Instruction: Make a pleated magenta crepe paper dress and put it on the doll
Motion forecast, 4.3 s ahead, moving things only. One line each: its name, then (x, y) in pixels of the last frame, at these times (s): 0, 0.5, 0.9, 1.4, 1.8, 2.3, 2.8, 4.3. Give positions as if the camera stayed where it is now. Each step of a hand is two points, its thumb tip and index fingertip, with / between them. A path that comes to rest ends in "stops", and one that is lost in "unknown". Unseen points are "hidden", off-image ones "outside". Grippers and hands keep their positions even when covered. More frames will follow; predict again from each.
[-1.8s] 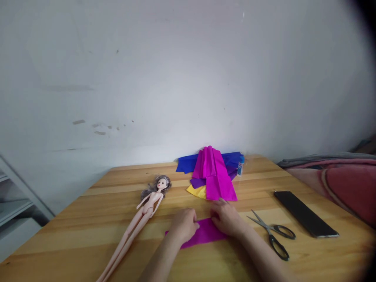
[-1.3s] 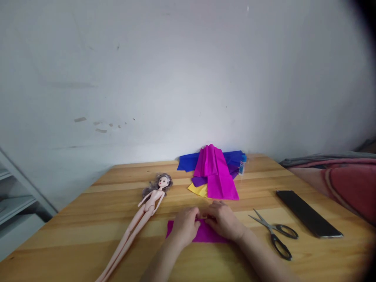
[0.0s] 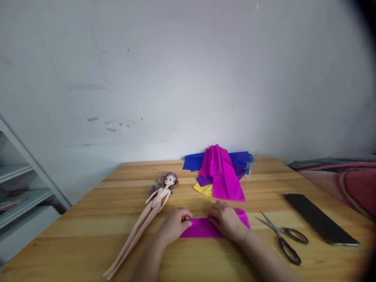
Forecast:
left hand: (190, 222)/(193, 219) (184, 222)/(189, 223) (179, 220)/(185, 224) (175, 221)/(181, 226) (176, 219)/(181, 225) (178, 221)/(181, 227) unknown
right hand: (210, 217)/(211, 220) (206, 221)/(209, 224) (205, 225)/(208, 227) (204, 228)/(208, 230) (204, 228)/(208, 230) (204, 231)/(208, 232) stops

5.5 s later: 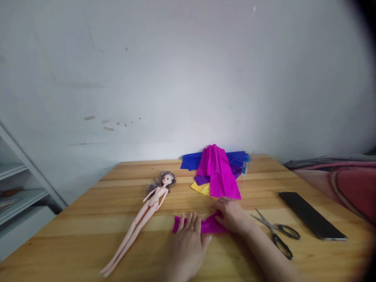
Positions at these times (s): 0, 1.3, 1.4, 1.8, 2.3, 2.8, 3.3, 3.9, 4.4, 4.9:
left hand: (209, 234)/(201, 217) (197, 211)/(199, 215) (196, 211)/(199, 215) (197, 214)/(199, 218) (198, 216)/(200, 219) (199, 220)/(200, 222) (199, 224)/(203, 216) (201, 223)/(207, 213) (201, 223)/(208, 210) (201, 223)/(209, 210)
right hand: (219, 216)/(214, 211) (212, 212)/(210, 214) (211, 212)/(210, 214) (212, 212)/(212, 216) (210, 214)/(212, 218) (210, 217)/(213, 220) (209, 218)/(211, 221) (225, 212)/(221, 214) (219, 210)/(218, 213) (218, 209)/(219, 213)

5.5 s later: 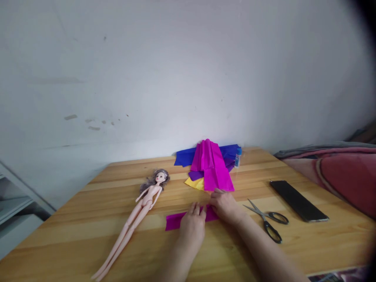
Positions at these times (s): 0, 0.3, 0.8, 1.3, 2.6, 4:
left hand: (197, 218)/(204, 207) (196, 217)/(203, 205) (210, 219)/(203, 206) (214, 219)/(210, 202) stops
right hand: (212, 205)/(212, 208) (212, 205)/(212, 209) (214, 207)/(214, 210) (225, 196)/(216, 197) (222, 200)/(219, 202) (223, 201)/(221, 204)

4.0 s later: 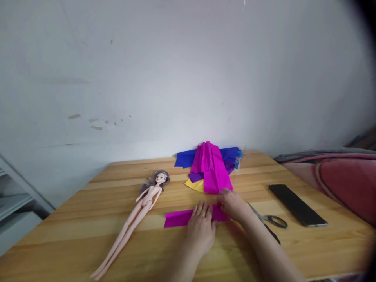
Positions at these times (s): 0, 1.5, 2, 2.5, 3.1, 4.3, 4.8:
left hand: (216, 220)/(212, 206) (224, 220)/(216, 203) (224, 221)/(216, 203) (221, 225)/(215, 204) (196, 236)/(189, 210) (183, 217)/(178, 206) (218, 223)/(211, 204)
right hand: (222, 203)/(220, 206) (226, 206)/(217, 203) (224, 213)/(220, 209) (223, 213)/(219, 210) (224, 214)/(219, 212) (227, 212)/(219, 210) (230, 211)/(224, 210)

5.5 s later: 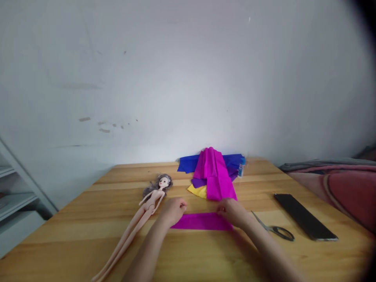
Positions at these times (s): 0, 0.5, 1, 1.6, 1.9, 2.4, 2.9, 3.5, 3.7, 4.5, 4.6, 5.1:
magenta crepe paper strip: (202, 222) (202, 222) (203, 210) (201, 238) (204, 238) (206, 239) (207, 241) (209, 246) (209, 246) (209, 245) (208, 244) (209, 241)
left hand: (184, 208)/(187, 209) (184, 219)/(185, 218) (185, 210)/(190, 211) (180, 254)/(186, 248) (180, 251)/(186, 252) (174, 251)/(179, 252) (174, 251)/(179, 255) (169, 249)/(172, 252) (168, 248)/(171, 251) (169, 245)/(170, 248) (168, 244)/(170, 247) (170, 239)/(175, 239)
right hand: (223, 212)/(219, 213) (223, 216)/(219, 216) (224, 208)/(220, 212) (216, 248)/(211, 248) (203, 248)/(203, 253) (207, 246)/(204, 252) (194, 250)/(191, 253) (190, 249)/(187, 253) (189, 248)/(189, 251) (188, 244)/(189, 245) stops

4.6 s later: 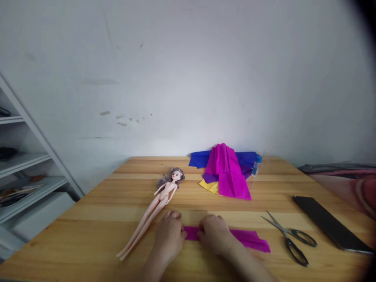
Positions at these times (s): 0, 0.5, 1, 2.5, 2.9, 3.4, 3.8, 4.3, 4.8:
left hand: (182, 232)/(183, 234) (184, 228)/(189, 228) (195, 253)/(198, 233) (202, 261)/(207, 232) (206, 259)/(210, 234) (208, 259)/(212, 236) (215, 259)/(214, 238) (224, 262)/(222, 235) (227, 263)/(221, 234)
right hand: (202, 233)/(202, 235) (204, 232)/(202, 234) (205, 233)/(203, 235) (219, 237)/(216, 236) (226, 237)/(225, 242) (226, 232)/(226, 236) (224, 232)/(227, 232) (225, 231)/(226, 231) (239, 224)/(241, 234)

